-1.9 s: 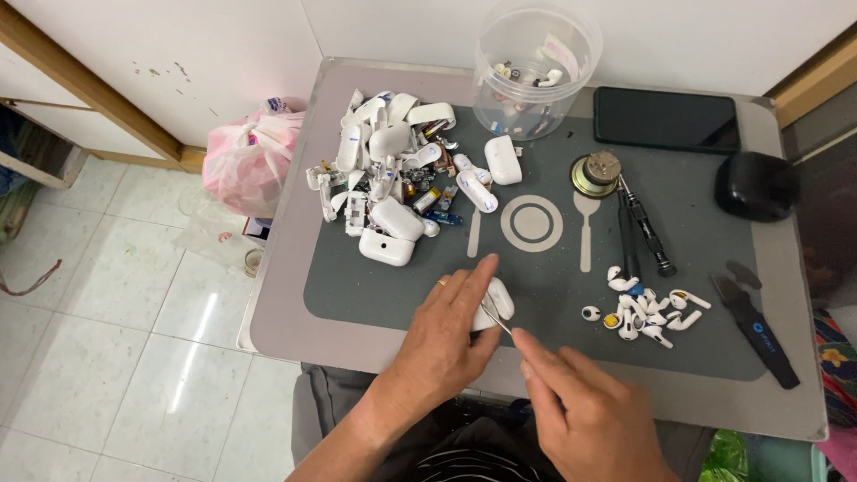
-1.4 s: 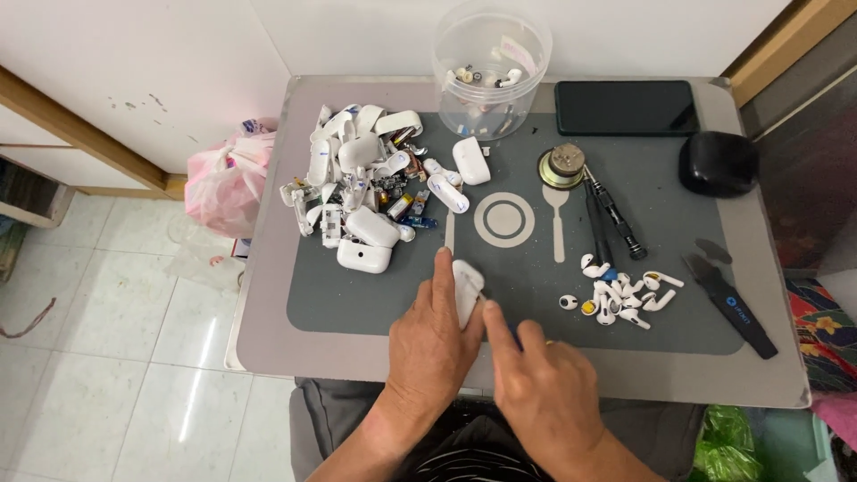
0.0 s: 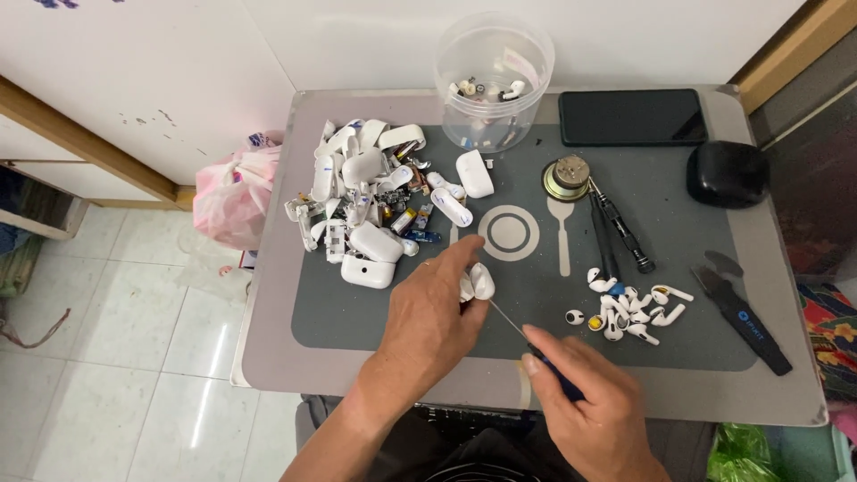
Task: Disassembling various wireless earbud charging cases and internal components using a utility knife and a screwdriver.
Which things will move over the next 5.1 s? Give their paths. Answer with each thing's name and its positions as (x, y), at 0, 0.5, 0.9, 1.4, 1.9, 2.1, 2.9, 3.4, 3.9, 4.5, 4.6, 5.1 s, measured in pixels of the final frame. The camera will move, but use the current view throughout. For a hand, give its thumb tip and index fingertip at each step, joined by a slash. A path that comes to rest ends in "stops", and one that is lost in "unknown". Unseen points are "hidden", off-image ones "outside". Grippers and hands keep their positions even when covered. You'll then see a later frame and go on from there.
blue-handled screwdriver: (533, 348) (530, 348) (530, 346) (519, 324) (510, 318) (522, 325) (564, 339) (559, 329) (531, 298) (556, 295) (562, 292) (549, 304)
white charging case shell: (400, 320) (400, 320) (400, 320) (400, 320) (400, 320) (400, 320) (400, 320) (400, 320) (400, 320) (412, 316) (414, 315) (424, 311)
white plastic case insert: (477, 283) (489, 290) (491, 290) (496, 281) (488, 288) (499, 287) (521, 288) stops
white inner plastic frame: hidden hidden hidden hidden hidden hidden (476, 281) (493, 288) (491, 305) (510, 309) (508, 301) (502, 306)
small circuit board with battery: hidden hidden hidden hidden hidden hidden (462, 288) (483, 283) (486, 327) (492, 321) (486, 312) hidden
left hand: (474, 298)/(480, 243) (497, 301)/(491, 255) (501, 300)/(491, 253) (497, 283)/(476, 270) (483, 304)/(473, 267) (492, 301)/(485, 268) (461, 262)/(494, 249) (478, 280)/(495, 254) (493, 275)/(507, 248) (507, 336)/(509, 282) (503, 324)/(502, 279) (433, 304)/(424, 277)
right hand: (528, 364)/(528, 326) (527, 359)/(522, 327) (529, 357)/(523, 327) (522, 346)/(524, 316) (518, 344)/(516, 314) (522, 340)/(517, 311) (558, 359)/(557, 319) (524, 333)/(527, 297) (496, 309)/(495, 322) (521, 305)/(520, 316) (527, 300)/(522, 308) (519, 307)/(513, 308)

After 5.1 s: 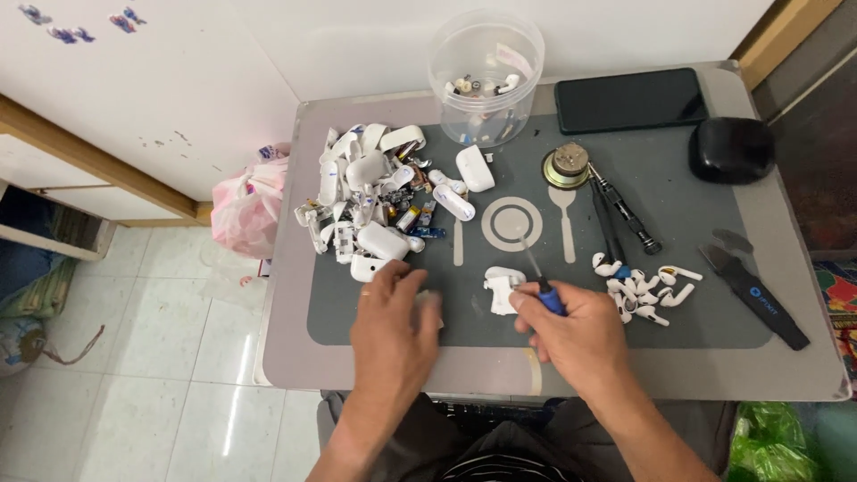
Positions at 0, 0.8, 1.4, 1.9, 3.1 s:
blue-handled screwdriver: (548, 293) (615, 351) (598, 351) (581, 362) (591, 368)
white charging case shell: (428, 308) (487, 319) (443, 288) (404, 94) (438, 165)
left hand: (434, 298)/(424, 273) (474, 333)/(488, 310) (438, 287)/(448, 263) (418, 90)/(410, 78) (520, 197)/(527, 200)
right hand: (518, 297)/(513, 299) (577, 324)/(571, 313) (565, 335)/(560, 318) (552, 349)/(556, 328) (558, 352)/(551, 335)

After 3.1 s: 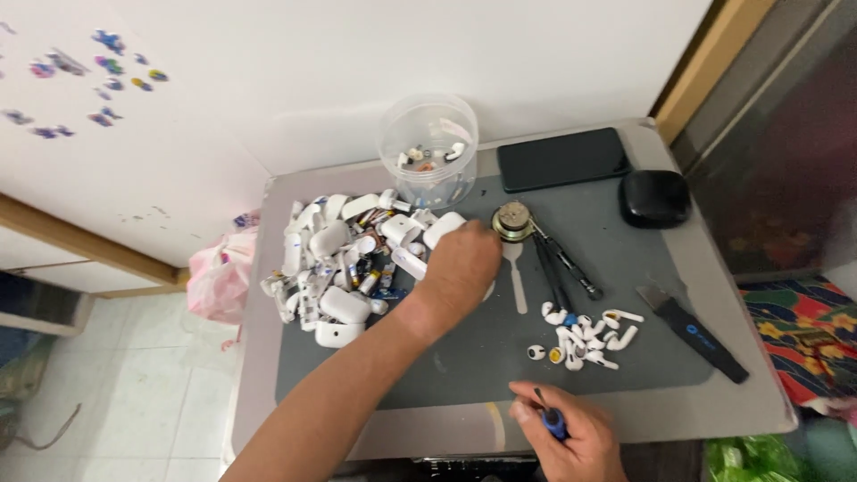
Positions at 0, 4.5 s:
blue-handled screwdriver: (552, 419) (527, 269)
left hand: (478, 252)/(485, 255) (386, 367)/(365, 333)

